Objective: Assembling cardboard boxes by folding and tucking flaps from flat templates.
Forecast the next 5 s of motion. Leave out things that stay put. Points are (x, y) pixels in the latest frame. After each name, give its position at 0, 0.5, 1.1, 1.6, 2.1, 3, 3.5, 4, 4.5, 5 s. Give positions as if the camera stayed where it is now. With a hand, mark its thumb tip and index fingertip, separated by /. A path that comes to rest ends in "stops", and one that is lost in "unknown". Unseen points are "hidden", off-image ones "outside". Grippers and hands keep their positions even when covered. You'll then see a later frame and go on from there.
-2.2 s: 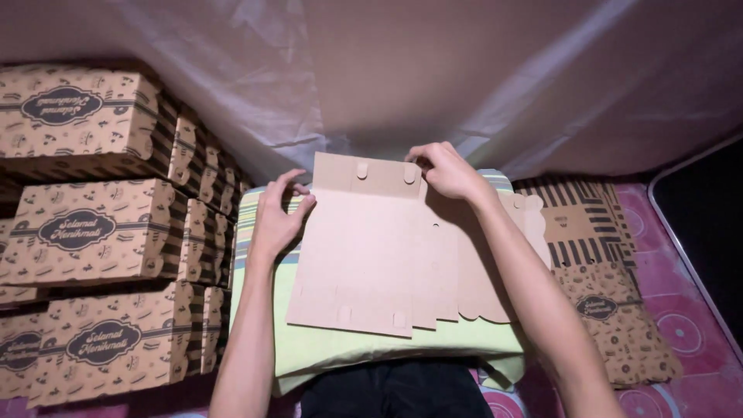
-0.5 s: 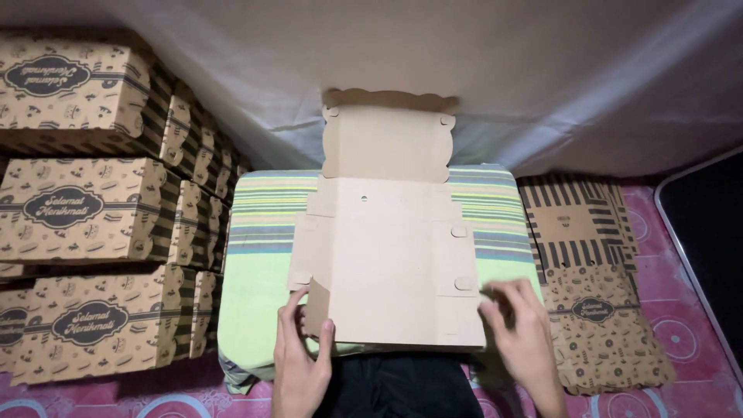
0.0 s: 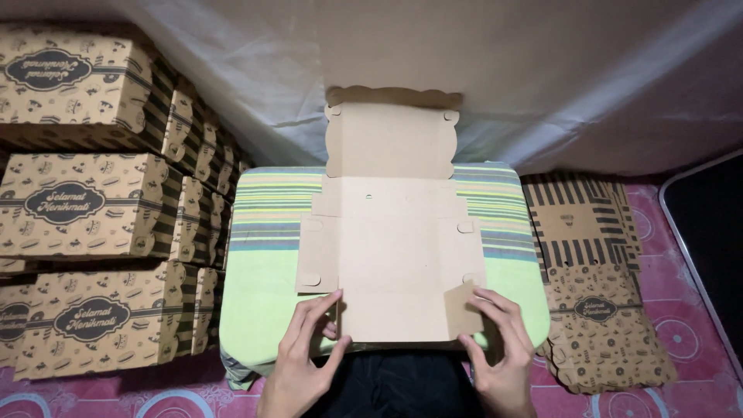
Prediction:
left hand: (347, 341)/(340, 291) (343, 302)/(332, 252) (350, 280)/(323, 247) (358, 293)/(337, 256) (363, 291)/(348, 269) (342, 290)/(333, 269) (347, 299)/(341, 281) stops
right hand: (463, 340)/(469, 304) (455, 295)/(450, 256) (457, 277)/(460, 241) (459, 278)/(459, 242) (444, 292)/(443, 283) (357, 306)/(347, 292) (356, 307)/(346, 294) (360, 308)/(348, 292) stops

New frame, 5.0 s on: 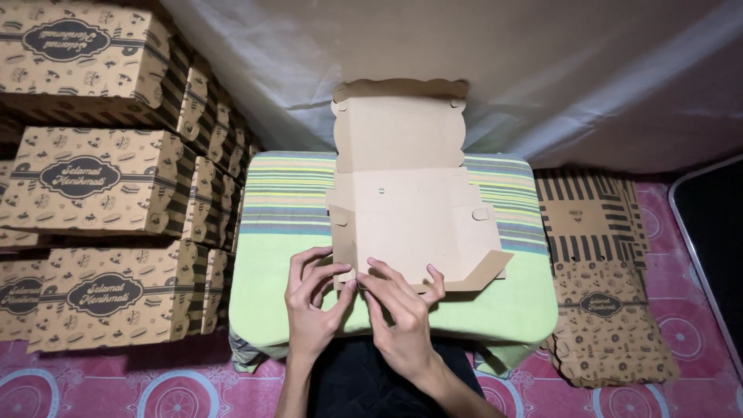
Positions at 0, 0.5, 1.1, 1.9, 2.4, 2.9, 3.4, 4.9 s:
left hand: (356, 286)/(351, 270) (355, 283)/(353, 270) (363, 291)/(360, 267) (368, 285)/(361, 268) (463, 333)/(486, 303) (454, 290)/(452, 276) (439, 284)/(451, 253) (438, 283)/(453, 229)
right hand: (367, 298)/(353, 281) (369, 303)/(354, 280) (374, 276)/(367, 279) (381, 280)/(384, 291) (514, 259)/(516, 247) (479, 275)/(488, 252) (453, 284)/(468, 259) (454, 284)/(465, 253)

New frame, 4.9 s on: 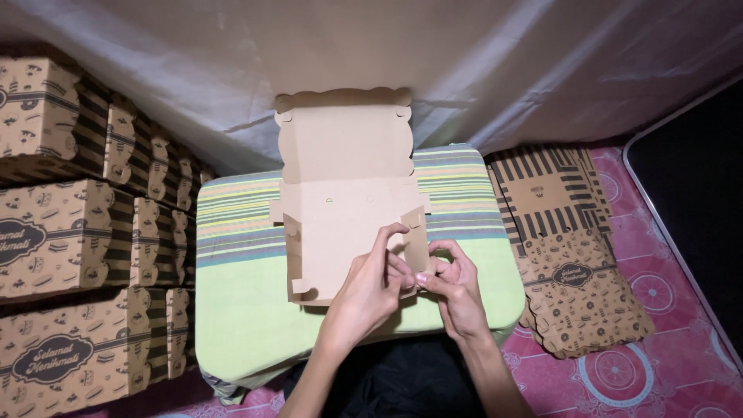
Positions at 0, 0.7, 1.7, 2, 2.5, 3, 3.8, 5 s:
brown cardboard box template with scalloped lid: (351, 203) (352, 205) (352, 210) (350, 209) (361, 216) (365, 206) (373, 193) (365, 175)
left hand: (399, 282)/(406, 227) (404, 281)/(409, 226) (310, 237)/(264, 206) (299, 258)/(277, 209) (307, 258)/(310, 211) (289, 202)/(300, 180) (314, 180)/(331, 183) (315, 160)/(324, 188)
right hand: (419, 280)/(426, 248) (413, 277)/(409, 260) (421, 250)/(437, 213) (414, 235)/(431, 193) (425, 244)/(425, 199) (419, 188)/(431, 159) (427, 171)/(420, 171) (417, 158)/(411, 152)

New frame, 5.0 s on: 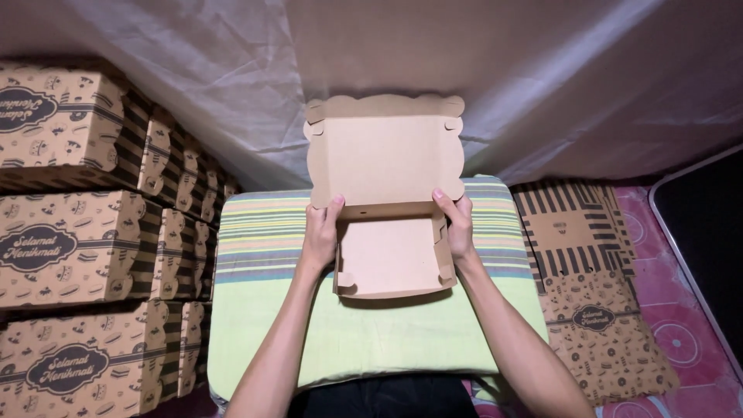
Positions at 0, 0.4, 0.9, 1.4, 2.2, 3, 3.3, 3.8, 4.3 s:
brown cardboard box template with scalloped lid: (388, 207) (389, 207) (387, 200) (383, 193) (384, 194) (382, 187) stops
left hand: (342, 190)/(347, 218) (339, 192)/(347, 219) (306, 187)/(297, 182) (437, 208)/(426, 195) (429, 214)/(427, 216) (422, 204)/(421, 204) stops
right hand: (440, 193)/(434, 186) (440, 193)/(433, 186) (439, 190)/(433, 184) (448, 208)/(432, 195) (438, 203)/(440, 174) (447, 207)/(442, 190) (437, 205)/(440, 193) stops

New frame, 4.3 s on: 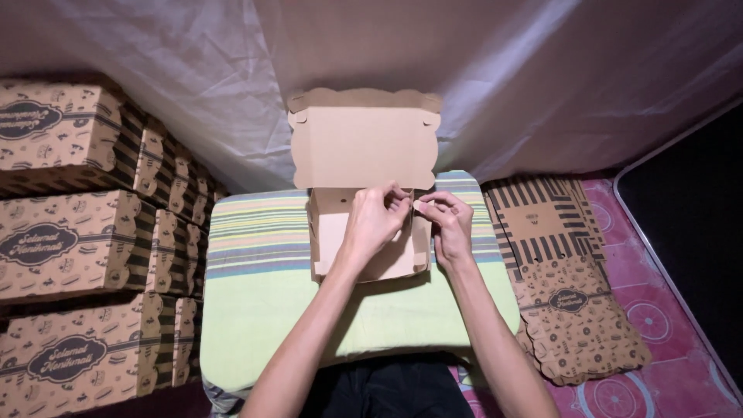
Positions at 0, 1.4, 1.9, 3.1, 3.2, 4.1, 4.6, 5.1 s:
brown cardboard box template with scalloped lid: (366, 189) (370, 195) (371, 194) (371, 195) (367, 197) (367, 201) stops
left hand: (407, 205)/(407, 204) (412, 209)/(412, 209) (413, 210)/(415, 213) (346, 209)/(342, 201) (314, 217)/(302, 200) (315, 226)/(312, 216) (322, 228)/(316, 216) (322, 229)/(312, 215)
right hand: (418, 205)/(422, 196) (417, 212)/(422, 202) (423, 198)/(421, 201) (417, 207)/(442, 174) (412, 199)/(434, 168) (318, 214)/(317, 217) (317, 217)/(315, 219) (322, 222)/(313, 218)

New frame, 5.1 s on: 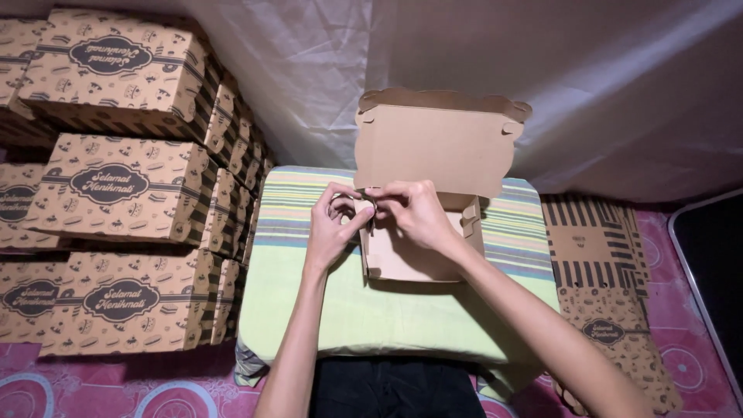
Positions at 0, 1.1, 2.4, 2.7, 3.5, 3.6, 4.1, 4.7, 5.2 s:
brown cardboard box template with scalloped lid: (430, 194) (425, 198) (420, 201) (419, 199) (414, 200) (403, 188) (437, 193) (414, 220) (411, 221)
left hand: (374, 211)/(364, 195) (378, 215)/(358, 191) (369, 225)/(371, 191) (374, 223)/(371, 198) (361, 222)/(363, 208) (358, 218)/(358, 200) (369, 246)/(319, 209) (326, 283)/(305, 256) (340, 293)/(335, 257)
right hand: (376, 204)/(367, 199) (379, 213)/(370, 221) (381, 221)/(375, 226) (375, 221)/(372, 227) (454, 213)/(467, 213) (457, 210)/(470, 199) (508, 164)/(517, 130) (456, 236)/(464, 214) (447, 305)/(457, 274)

